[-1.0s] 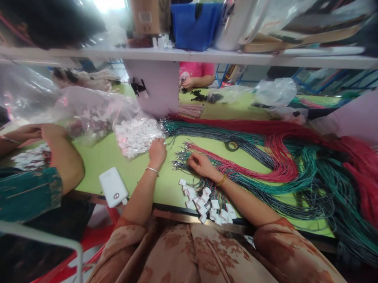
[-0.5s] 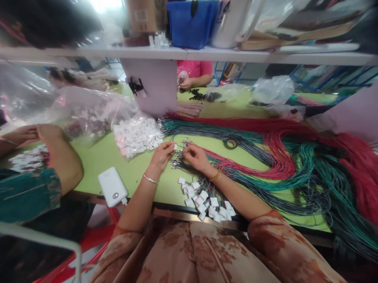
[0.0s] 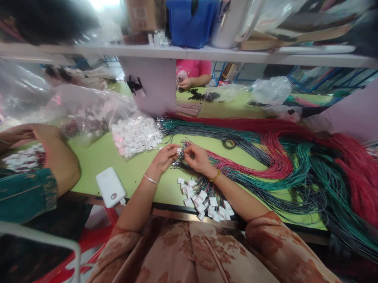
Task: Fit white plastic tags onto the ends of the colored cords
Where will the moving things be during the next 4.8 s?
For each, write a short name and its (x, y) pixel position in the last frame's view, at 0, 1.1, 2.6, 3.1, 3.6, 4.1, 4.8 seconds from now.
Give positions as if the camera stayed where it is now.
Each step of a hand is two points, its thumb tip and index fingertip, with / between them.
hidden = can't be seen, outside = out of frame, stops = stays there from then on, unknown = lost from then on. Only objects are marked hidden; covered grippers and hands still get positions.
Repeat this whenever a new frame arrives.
left hand: (178, 150)/(178, 148) (178, 150)/(181, 148) (181, 155)/(181, 153) (183, 153)/(182, 151) (182, 154)/(181, 152) (183, 151)/(181, 150) (186, 152)/(185, 151)
right hand: (186, 155)/(187, 157) (187, 156)/(188, 157) (195, 152)/(196, 154) (190, 151)/(190, 151) (190, 148)/(192, 150) (187, 151)/(189, 154) (188, 154)/(192, 158)

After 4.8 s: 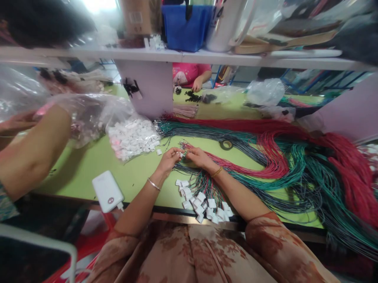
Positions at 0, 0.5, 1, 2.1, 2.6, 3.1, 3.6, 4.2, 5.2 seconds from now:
small white plastic tag: (159, 152) (159, 152) (159, 152) (159, 152) (159, 152) (160, 151) (173, 150) (176, 152) (176, 156)
left hand: (183, 154)/(183, 153) (184, 154)/(183, 153) (182, 153)/(182, 152) (185, 155)/(187, 153) (212, 190)/(214, 188) (162, 152)/(163, 150) (172, 149)/(173, 148) (176, 150)/(174, 149) (179, 157)/(176, 158)
right hand: (186, 156)/(189, 159) (185, 156)/(188, 159) (188, 152)/(189, 155) (189, 156)/(191, 161) (185, 166)/(186, 167) (186, 163)/(186, 164) (179, 155)/(181, 156) (182, 154)/(183, 156) (186, 162)/(186, 164)

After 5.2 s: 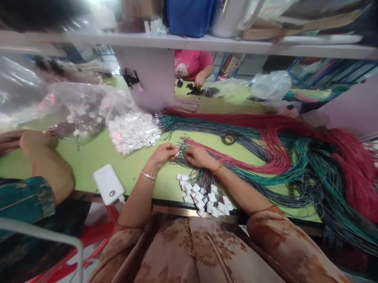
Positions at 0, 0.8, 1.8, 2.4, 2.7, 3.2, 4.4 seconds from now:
left hand: (181, 151)/(178, 152) (183, 150)/(181, 148) (180, 146)/(179, 146) (185, 147)/(184, 147) (185, 147)/(184, 146) (182, 147)/(182, 147) (182, 146)/(180, 146)
right hand: (187, 156)/(187, 158) (185, 146)/(185, 148) (189, 151)/(188, 152) (186, 150)/(188, 152) (187, 151)/(188, 154) (193, 142)/(195, 143) (189, 150)/(192, 152)

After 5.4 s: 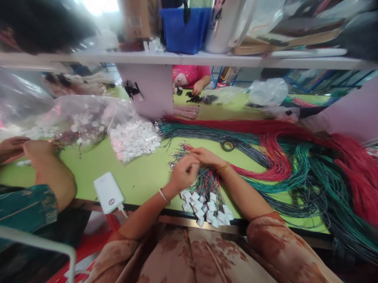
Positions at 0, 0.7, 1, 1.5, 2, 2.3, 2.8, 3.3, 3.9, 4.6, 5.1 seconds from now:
small white plastic tag: hidden hidden (163, 146) (178, 154) (180, 157) (177, 158) (179, 157) (180, 155) (183, 157) stops
left hand: (197, 168)/(199, 168) (157, 150)/(156, 148) (166, 148)/(167, 146) (179, 152)/(177, 152) (183, 155)/(179, 156) (180, 157)/(176, 158) (181, 155)/(178, 155) (181, 154)/(179, 154) (183, 155)/(180, 154) (185, 157)/(182, 158) (184, 157)/(181, 158)
right hand: (188, 157)/(191, 162) (187, 163)/(187, 165) (184, 159)/(184, 161) (183, 156)/(187, 160) (182, 159)/(186, 162) (188, 154)/(188, 157) (192, 151)/(194, 153) (186, 153)/(187, 155) (188, 158)/(190, 161) (190, 153)/(190, 156) (191, 149)/(195, 154)

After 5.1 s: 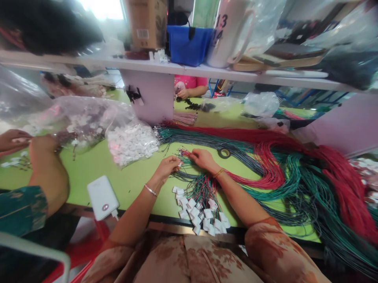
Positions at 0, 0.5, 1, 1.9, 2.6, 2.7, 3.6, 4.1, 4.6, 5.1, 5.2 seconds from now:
small white plastic tag: hidden hidden hidden hidden hidden hidden (170, 156) (177, 160) (179, 161) (176, 166) (175, 168)
left hand: (183, 162)/(180, 163) (183, 161)/(180, 161) (182, 160)/(180, 160) (184, 161)/(181, 161) (205, 212)/(210, 210) (203, 196)/(206, 196) (171, 155)/(171, 154) (179, 158)/(179, 158) (181, 159)/(177, 162) (180, 165)/(175, 167) (178, 167)/(174, 169)
right hand: (190, 155)/(193, 159) (184, 153)/(186, 155) (187, 160)/(189, 163) (185, 163)/(188, 167) (185, 174)/(186, 175) (185, 173)/(185, 174) (183, 163)/(183, 165) (183, 164)/(186, 167) (183, 163)/(185, 167) (183, 165)/(184, 169) (184, 166)/(184, 169)

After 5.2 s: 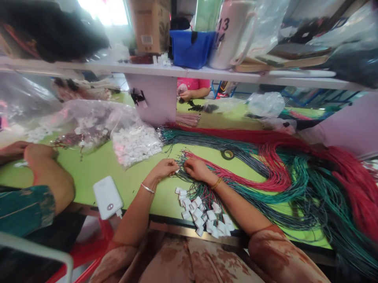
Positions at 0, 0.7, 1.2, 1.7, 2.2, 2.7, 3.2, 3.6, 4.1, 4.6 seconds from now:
small white plastic tag: (177, 169) (180, 164) stops
left hand: (181, 168)/(177, 170) (183, 163)/(180, 163) (182, 161)/(180, 160) stops
right hand: (187, 168)/(186, 170) (184, 158)/(185, 160) (189, 165)/(189, 166) (185, 163)/(188, 165) (186, 163)/(187, 167) (196, 155)/(197, 157) (195, 151)/(195, 151) (193, 149)/(192, 150) (187, 156)/(189, 159) (189, 161)/(192, 165)

